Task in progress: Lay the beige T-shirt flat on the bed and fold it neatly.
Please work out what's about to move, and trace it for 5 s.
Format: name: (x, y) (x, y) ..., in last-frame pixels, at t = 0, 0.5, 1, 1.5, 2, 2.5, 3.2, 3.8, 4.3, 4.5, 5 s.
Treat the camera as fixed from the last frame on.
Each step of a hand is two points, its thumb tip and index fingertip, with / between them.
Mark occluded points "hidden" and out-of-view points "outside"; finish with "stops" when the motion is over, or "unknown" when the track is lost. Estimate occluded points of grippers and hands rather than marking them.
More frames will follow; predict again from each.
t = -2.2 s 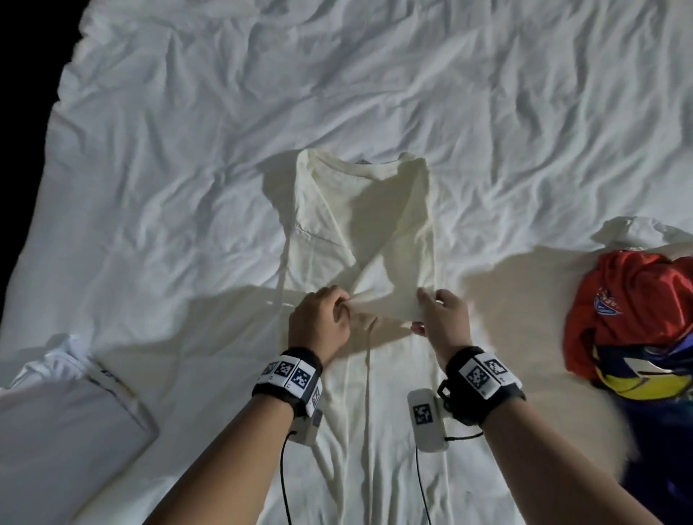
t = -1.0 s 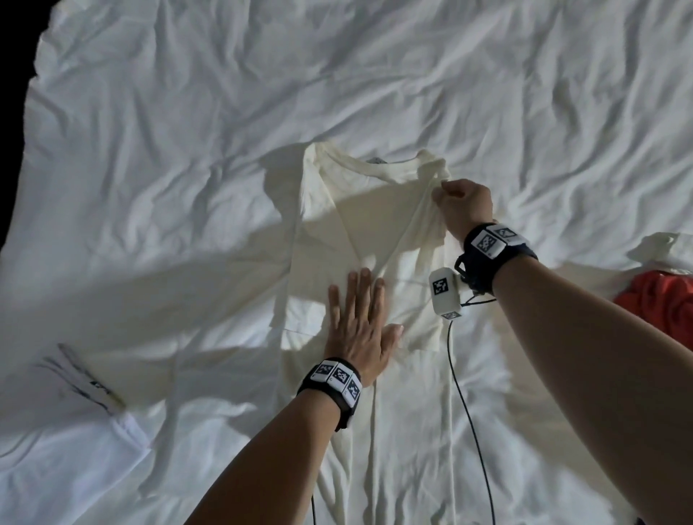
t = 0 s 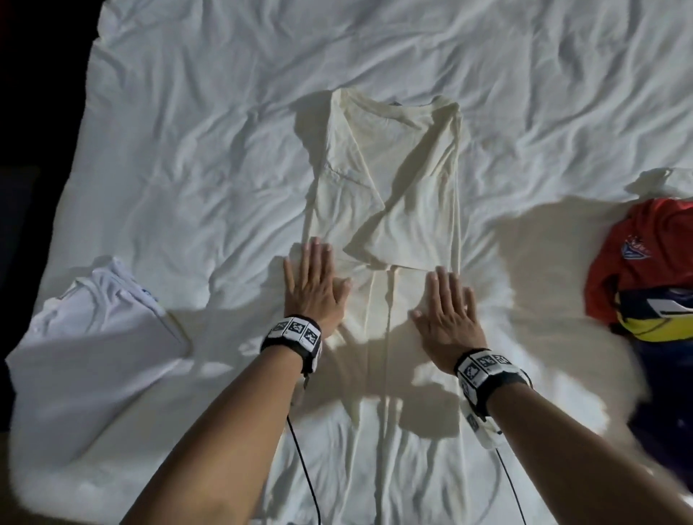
beige T-shirt with football player print: (383, 298) (383, 298) (380, 312) (380, 310) (379, 304) (382, 281) (384, 250) (386, 240) stops
left hand: (346, 278)/(324, 246) (301, 390)/(284, 352) outside/(323, 498) (303, 514)/(320, 491) (301, 476)/(320, 457) (313, 334)/(316, 328) (311, 253)/(311, 238) (321, 241)/(308, 231) (328, 301)/(312, 267) (367, 310)/(371, 270) (361, 274)/(352, 237)
right hand: (418, 309)/(435, 276) (410, 417)/(434, 380) outside/(396, 513) outside/(410, 515) (434, 498)/(419, 483) (464, 350)/(455, 340) (464, 264)/(464, 270) (458, 248)/(455, 262) (428, 301)/(454, 277) (381, 314)/(387, 277) (415, 286)/(431, 253)

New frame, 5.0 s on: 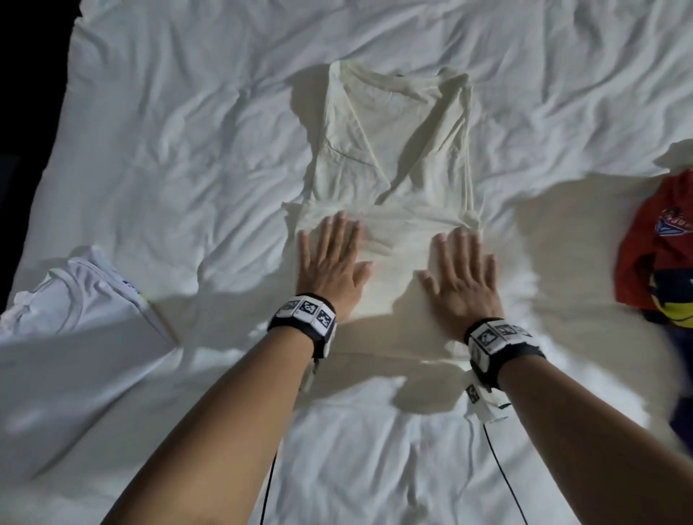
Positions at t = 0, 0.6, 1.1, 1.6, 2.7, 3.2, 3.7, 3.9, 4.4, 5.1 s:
beige T-shirt with football player print: (392, 214) (392, 214) (391, 221) (386, 330) (394, 268) (396, 252) (394, 245) stops
left hand: (365, 260)/(355, 220) (329, 314)/(307, 274) (324, 348)/(337, 318) (308, 467)/(329, 422) (319, 223)/(317, 223) (323, 176)/(319, 177) (371, 245)/(373, 193) (372, 253)/(374, 215) (378, 284)/(373, 243) (475, 232)/(446, 246)
right hand: (425, 272)/(441, 236) (430, 334)/(443, 296) (436, 350)/(421, 313) (447, 495)/(421, 445) (480, 249)/(471, 244) (482, 187)/(482, 193) (413, 234)/(425, 197) (397, 257)/(403, 221) (392, 274)/(404, 238) (442, 289)/(458, 294)

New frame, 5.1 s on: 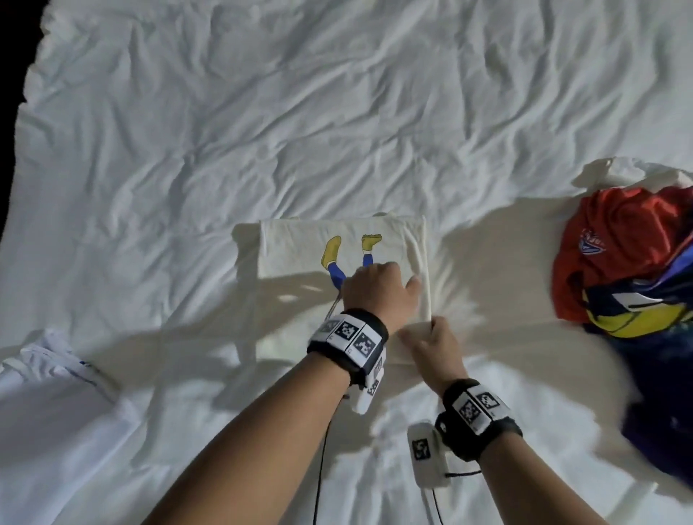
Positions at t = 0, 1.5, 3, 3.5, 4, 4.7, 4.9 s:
beige T-shirt with football player print: (342, 290) (269, 293) (287, 351) stops
left hand: (416, 274)/(393, 288) (194, 287)/(196, 289) (207, 289)/(205, 299) (208, 331)/(203, 345) (206, 365)/(206, 387) (237, 390)/(220, 357) (265, 403)/(254, 357)
right hand: (398, 328)/(415, 329) (212, 334)/(227, 304) (335, 266)/(353, 269) (338, 315)/(352, 332) (340, 359)/(357, 352) (309, 377)/(326, 341) (290, 396)/(291, 355)

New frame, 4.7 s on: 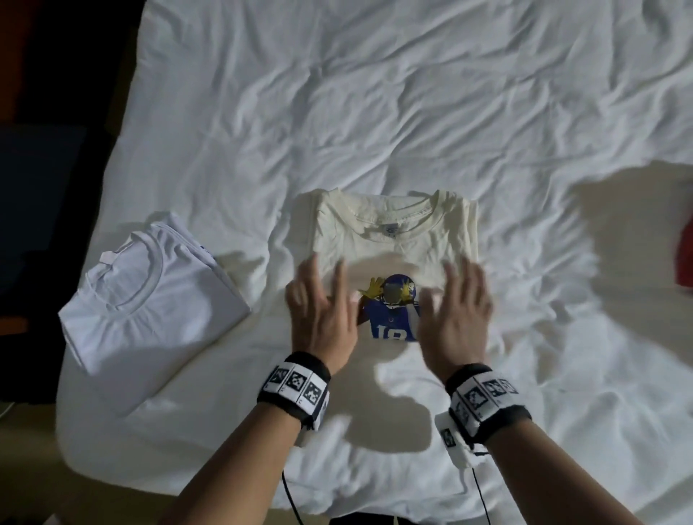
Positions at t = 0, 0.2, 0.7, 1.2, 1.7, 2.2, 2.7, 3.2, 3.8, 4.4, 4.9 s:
beige T-shirt with football player print: (394, 271) (394, 271) (394, 271) (394, 271) (394, 270) (386, 274) (206, 286) (160, 304) (156, 298) stops
left hand: (350, 293)/(336, 261) (367, 313)/(360, 270) (358, 270)/(346, 231) (352, 235)/(331, 199) (354, 280)/(344, 246) (333, 284)/(337, 244) (147, 327)/(126, 288) (110, 348)/(85, 323) (103, 355)/(68, 333) (139, 338)/(135, 313) (408, 343)/(429, 301)
right hand: (428, 289)/(447, 260) (398, 308)/(401, 272) (416, 278)/(425, 241) (433, 243)/(451, 208) (437, 284)/(440, 256) (435, 281)/(427, 239) (252, 277)/(225, 235) (194, 283)/(169, 254) (192, 286)/(167, 248) (208, 309)/(216, 272) (545, 358)/(529, 321)

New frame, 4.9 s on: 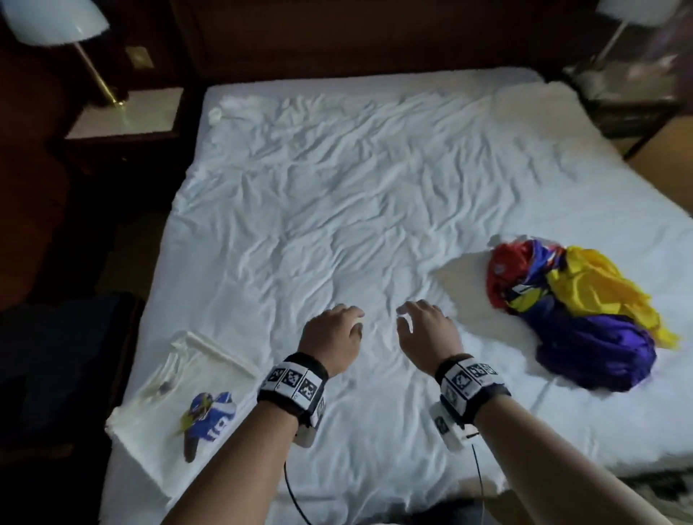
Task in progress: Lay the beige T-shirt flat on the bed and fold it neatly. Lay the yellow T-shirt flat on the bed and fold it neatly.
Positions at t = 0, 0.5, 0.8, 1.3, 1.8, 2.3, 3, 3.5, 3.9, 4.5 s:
yellow T-shirt: (604, 290) (604, 290) (610, 290) (615, 277) (546, 236) (487, 259) (485, 287) (486, 254) (488, 268) (449, 247)
left hand: (358, 324)/(363, 313) (588, 270)/(581, 266) (622, 279)/(612, 267) (623, 255)/(626, 253) (584, 172)/(588, 172) (552, 229)/(540, 152) (489, 140)/(483, 156) (535, 126)/(522, 137) (520, 113)/(545, 106) (352, 254)/(344, 248)
right hand: (401, 319)/(397, 314) (610, 284)/(603, 284) (626, 290)/(622, 279) (680, 223)/(673, 204) (641, 173)/(637, 161) (554, 189)/(556, 179) (578, 138)/(562, 168) (616, 73)/(610, 93) (550, 165)/(549, 117) (658, 59)/(640, 75)

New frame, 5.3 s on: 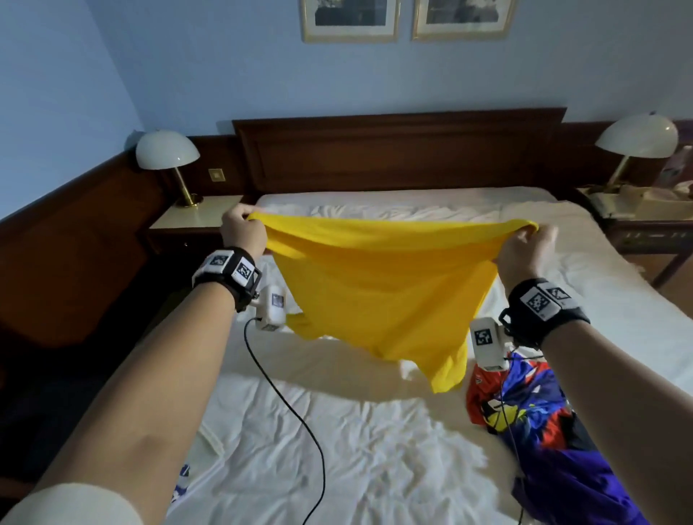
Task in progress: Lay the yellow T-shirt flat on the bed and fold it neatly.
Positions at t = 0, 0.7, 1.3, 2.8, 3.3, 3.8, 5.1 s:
yellow T-shirt: (384, 290) (370, 403) (358, 377) (317, 337) (335, 346) (354, 264) (359, 389)
left hand: (246, 227)/(263, 213) (353, 328)/(365, 318) (361, 310)/(362, 312) (198, 282)/(218, 280) (226, 288)/(227, 295) (263, 192)/(265, 190) (234, 483)/(247, 478)
right hand: (527, 229)/(524, 233) (359, 327)/(364, 322) (383, 321)/(374, 319) (470, 270)/(463, 251) (467, 288)/(464, 294) (458, 193)/(461, 190) (477, 490)/(473, 474)

